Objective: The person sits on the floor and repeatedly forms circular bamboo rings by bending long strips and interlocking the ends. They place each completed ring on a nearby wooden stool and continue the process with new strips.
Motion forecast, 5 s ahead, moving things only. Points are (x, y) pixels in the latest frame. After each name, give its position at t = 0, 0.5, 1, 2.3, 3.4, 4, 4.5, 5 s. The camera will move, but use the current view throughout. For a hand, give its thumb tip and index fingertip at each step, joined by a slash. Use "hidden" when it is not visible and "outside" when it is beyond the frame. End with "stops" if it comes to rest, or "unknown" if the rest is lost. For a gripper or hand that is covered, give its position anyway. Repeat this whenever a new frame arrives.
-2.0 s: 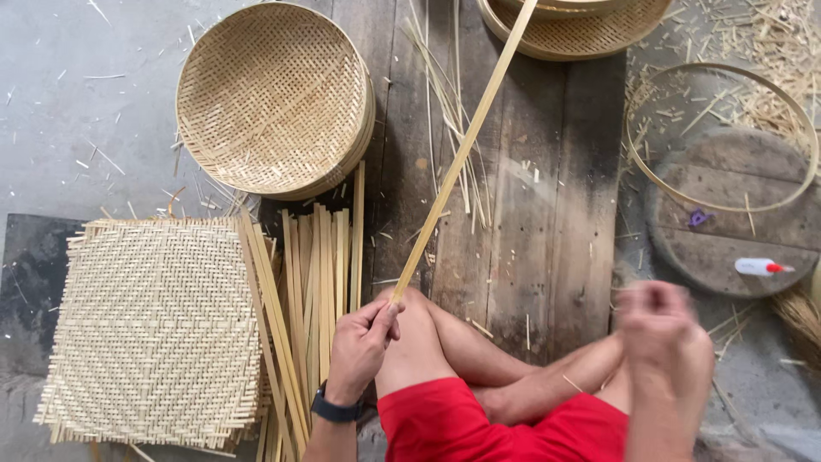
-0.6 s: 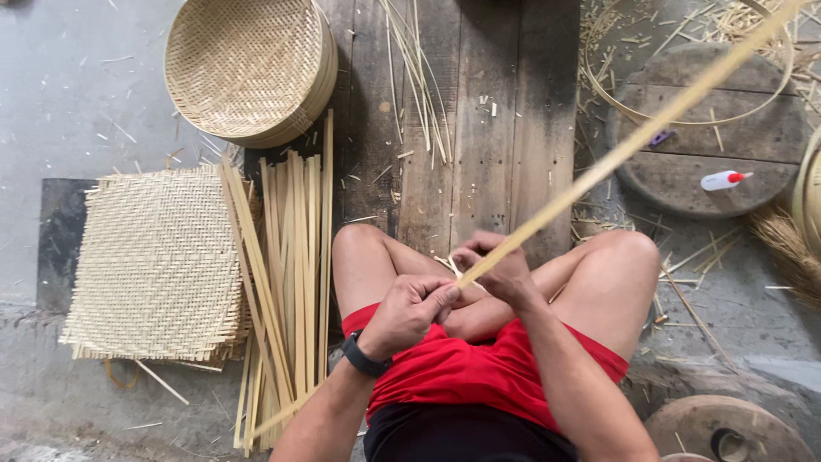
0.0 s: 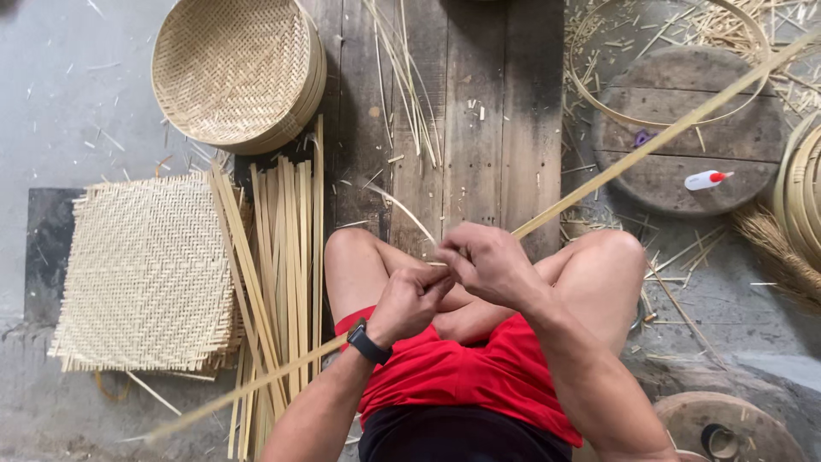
long bamboo rim strip: (462, 269) (472, 305) (458, 274) (419, 246) (429, 263) (446, 262) (385, 193) (143, 165)
thin bamboo binding strip: (410, 218) (513, 252) (386, 242) (425, 263) (469, 213) (348, 245) (456, 204) (426, 216)
left hand: (448, 279)/(452, 275) (462, 307)/(465, 322) (442, 284)/(448, 285) (415, 260)/(424, 259) (419, 275)/(429, 283) (429, 273)/(435, 264) (385, 200)/(384, 191) (129, 180)/(141, 145)
right hand: (446, 251)/(449, 245) (453, 255)/(449, 263) (454, 285)/(453, 276) (430, 297)/(434, 292) (445, 264)/(444, 270) (435, 273)/(430, 263) (455, 240)/(439, 233) (415, 258)/(409, 243)

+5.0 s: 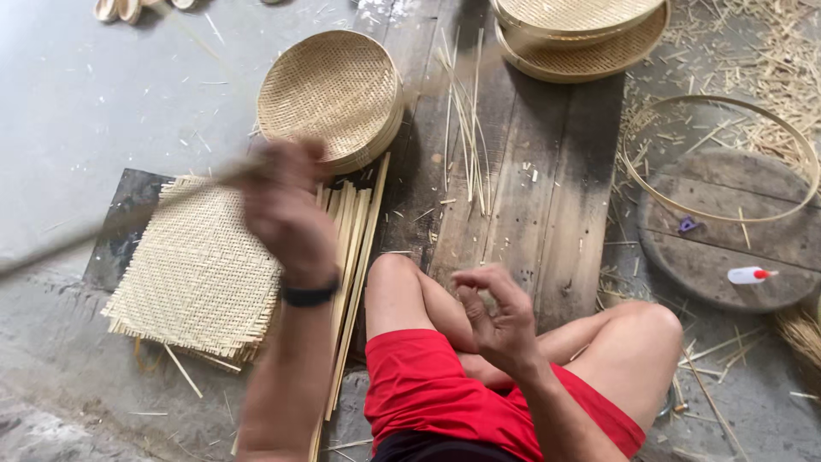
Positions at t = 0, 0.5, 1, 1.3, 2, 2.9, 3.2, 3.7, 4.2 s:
long bamboo rim strip: (276, 160) (441, 267) (460, 273) (473, 257) (486, 265) (483, 255) (492, 261) (510, 285) (498, 291)
thin bamboo binding strip: (475, 255) (447, 260) (408, 169) (482, 269) (411, 238) (495, 326) (494, 331) (510, 259) (633, 295)
left hand: (263, 169)/(278, 145) (453, 266)/(457, 257) (458, 276)/(456, 270) (464, 266)/(466, 263) (485, 263)/(467, 282) (476, 257)/(476, 253) (481, 261)/(484, 254) (513, 296)/(495, 295) (494, 303)/(492, 290)
right hand: (461, 289)/(458, 274) (456, 250)/(456, 244) (465, 263)/(467, 257) (492, 273)/(490, 275) (483, 280)/(482, 281) (491, 332)/(516, 351) (495, 345)/(514, 363) (522, 234)/(517, 239) (798, 274)/(728, 244)

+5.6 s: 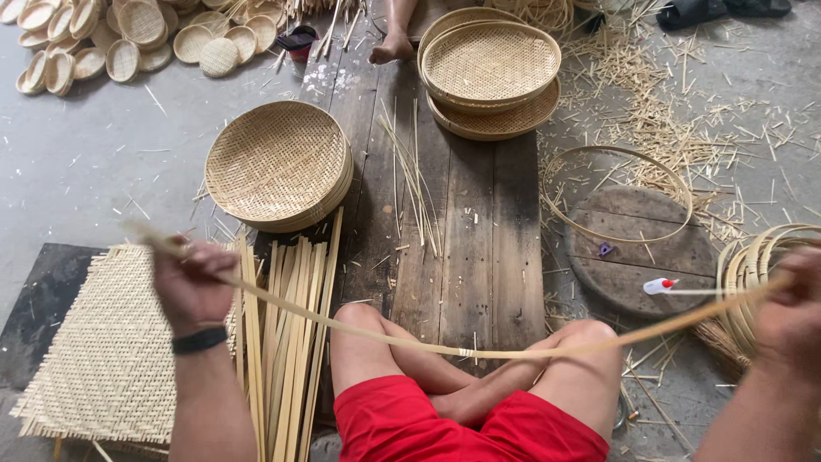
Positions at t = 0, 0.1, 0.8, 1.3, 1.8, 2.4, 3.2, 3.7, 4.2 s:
long bamboo rim strip: (467, 353) (468, 360) (469, 362) (470, 362) (492, 359) (491, 346) (508, 195) (500, 198) (515, 210)
thin bamboo binding strip: (712, 291) (650, 285) (621, 295) (609, 307) (645, 296) (565, 300) (485, 304) (487, 310) (485, 318)
left hand: (144, 243)/(178, 247) (227, 232)/(253, 245) (472, 307)/(470, 318) (481, 325)/(475, 340) (461, 326)/(464, 347) (431, 319)/(442, 337) (442, 303)/(454, 302) (441, 302)/(452, 301) (444, 309)/(455, 312)
right hand: (750, 268)/(753, 260) (678, 258)/(679, 251) (524, 328)/(500, 314) (520, 341)/(502, 332) (528, 321)/(544, 310) (622, 283)/(600, 268) (508, 323)/(510, 310) (516, 328)/(518, 324) (511, 329)/(512, 326)

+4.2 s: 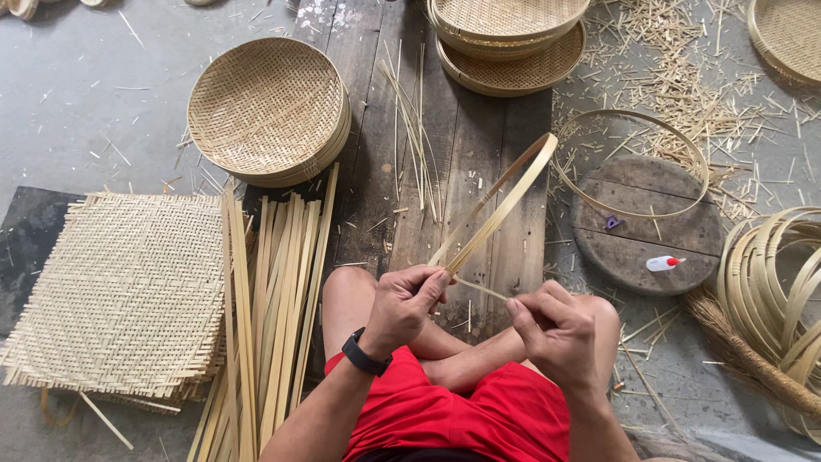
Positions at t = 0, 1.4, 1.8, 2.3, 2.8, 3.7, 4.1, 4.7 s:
long bamboo rim strip: (526, 177) (619, 311) (559, 192) (641, 275) (569, 186) (562, 180) (678, 271) (547, 167)
thin bamboo binding strip: (485, 290) (450, 288) (389, 266) (438, 312) hidden hidden (446, 271) (452, 284)
left hand: (443, 278)/(453, 282) (485, 357)/(486, 359) (450, 308)/(452, 300) (459, 351)/(467, 351) (443, 306)/(448, 308) (447, 307)/(447, 309) (462, 350)/(468, 349) (444, 286)/(454, 266)
right hand: (511, 302)/(512, 300) (477, 281)/(472, 297) (457, 309)/(460, 299) (445, 293)/(439, 299) (451, 314)/(447, 309) (455, 318)/(455, 308) (463, 305)/(456, 311) (467, 312)/(461, 309)

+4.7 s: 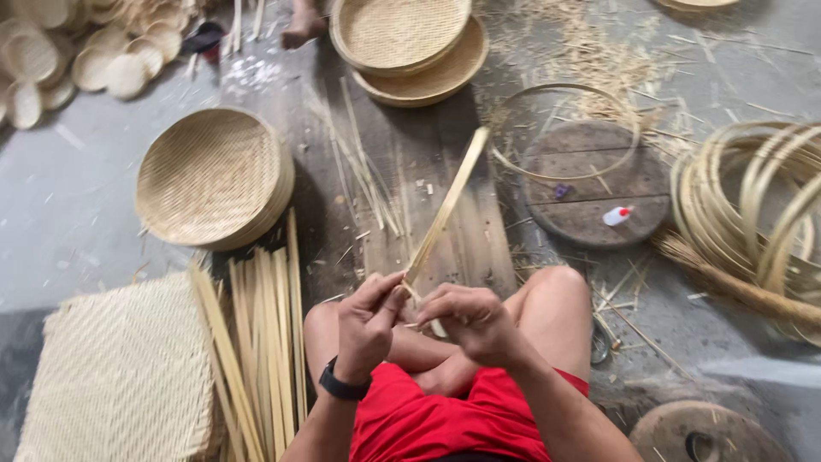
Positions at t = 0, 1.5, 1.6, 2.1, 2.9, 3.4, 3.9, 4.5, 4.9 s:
long bamboo rim strip: (468, 160) (499, 278) (489, 263) (275, 298) (285, 339) (278, 207) (470, 104) (491, 118) (466, 381)
thin bamboo binding strip: (413, 294) hidden hidden (429, 276) (441, 292) (442, 276) (444, 256) hidden hidden
left hand: (408, 298)/(412, 276) (422, 287)/(422, 277) (411, 279)/(411, 275) (421, 266)/(427, 262) (432, 264)/(433, 282) (457, 292)/(464, 314) (423, 273)/(411, 260) (360, 258)/(373, 266) (313, 252)/(328, 260)
right hand: (433, 317)/(427, 315) (411, 266)/(410, 256) (406, 272)/(406, 261) (437, 290)/(432, 278) (445, 290)/(450, 284) (458, 264)/(456, 277) (467, 241)/(458, 248) (427, 245)/(435, 216) (583, 194)/(565, 196)

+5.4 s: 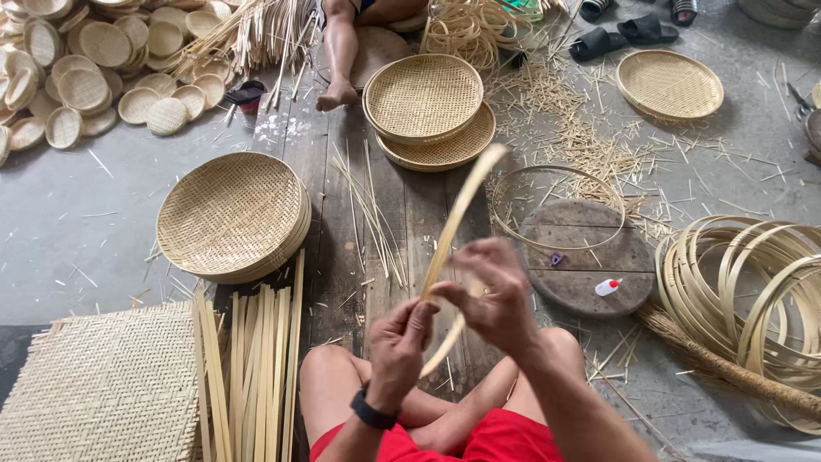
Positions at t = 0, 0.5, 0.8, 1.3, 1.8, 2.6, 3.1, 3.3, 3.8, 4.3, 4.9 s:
long bamboo rim strip: (455, 218) (457, 252) (474, 211) (474, 175) (450, 111) (444, 131) (449, 168) (434, 192) (543, 143) (506, 161) (506, 161)
long flat bamboo strip: (293, 366) (293, 366) (293, 366) (293, 366) (293, 366) (293, 366) (293, 366) (293, 366) (293, 366) (293, 366) (232, 402)
left hand: (425, 308)/(439, 307) (392, 298)/(405, 328) (381, 296)/(401, 324) (355, 291)/(375, 314) (308, 290)/(333, 299) (298, 277)/(317, 289) (304, 281)/(320, 294) (297, 284)/(312, 298) (309, 371)/(285, 363) outside outside
right hand: (440, 289)/(452, 258) (454, 263)/(489, 257) (532, 213)/(552, 238) (584, 215)/(571, 241) (572, 299)/(540, 309) (564, 318)/(541, 350) (567, 318)/(543, 338) (542, 324)/(523, 334) (596, 263)/(579, 264) (506, 298)/(502, 299) (453, 343)/(447, 344)

